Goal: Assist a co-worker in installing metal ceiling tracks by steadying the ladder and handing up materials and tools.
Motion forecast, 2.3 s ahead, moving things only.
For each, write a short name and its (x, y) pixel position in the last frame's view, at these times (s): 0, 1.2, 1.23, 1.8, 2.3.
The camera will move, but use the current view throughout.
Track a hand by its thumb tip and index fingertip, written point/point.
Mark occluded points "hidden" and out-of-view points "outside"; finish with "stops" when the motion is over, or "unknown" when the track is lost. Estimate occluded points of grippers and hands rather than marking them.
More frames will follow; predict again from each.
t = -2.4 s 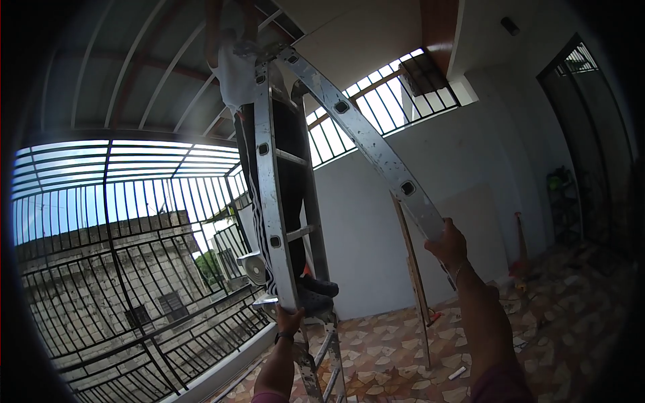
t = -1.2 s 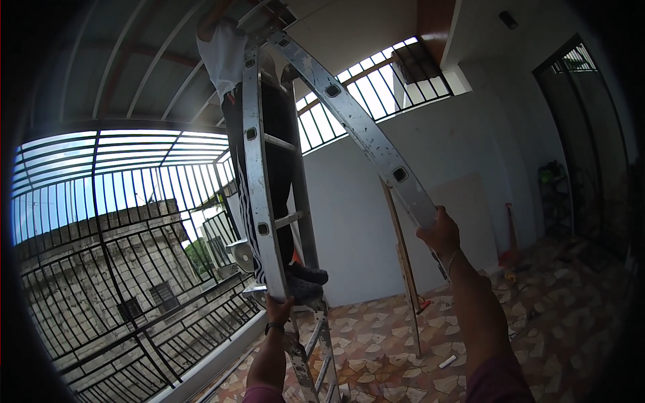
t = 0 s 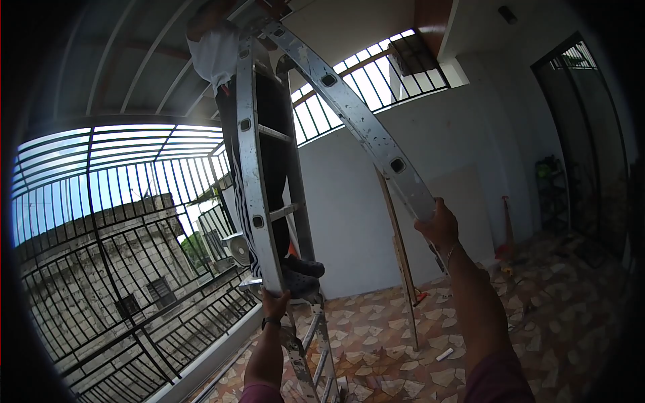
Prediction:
left hand: (288, 291)/(270, 285) (359, 266)/(337, 250) (347, 251)/(324, 238) (232, 61)/(236, 73) unknown
right hand: (418, 222)/(433, 202) (419, 224)/(432, 205) (417, 224)/(431, 205) (417, 226)/(432, 204) (411, 210)/(428, 189)

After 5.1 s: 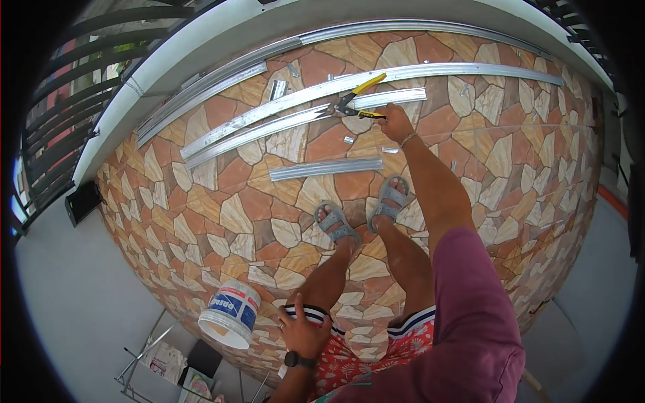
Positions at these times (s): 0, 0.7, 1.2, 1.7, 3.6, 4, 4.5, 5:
yellow-handled tin snips: (352, 103) (377, 100) hidden hidden hidden hidden hidden hidden
left hand: (325, 321)/(298, 295) (315, 281)/(308, 250) (470, 242)/(473, 231) (418, 401)/(424, 395) outside outside outside outside
right hand: (378, 122)/(378, 116) (392, 247)/(397, 236) (353, 351)/(353, 346) (300, 396)/(300, 394) outside (443, 399)/(443, 398) (486, 352)/(483, 351) (492, 354)/(490, 353)

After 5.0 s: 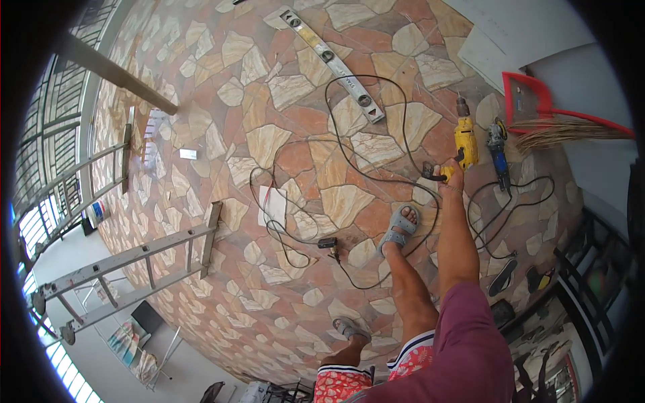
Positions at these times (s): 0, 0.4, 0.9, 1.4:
yellow corded power drill: (465, 143) (395, 337) hidden hidden
left hand: (251, 379)/(251, 378) outside (164, 395)/(150, 383) (147, 380)/(138, 372)
right hand: (453, 158)/(451, 160) (389, 339)/(388, 335) outside unknown

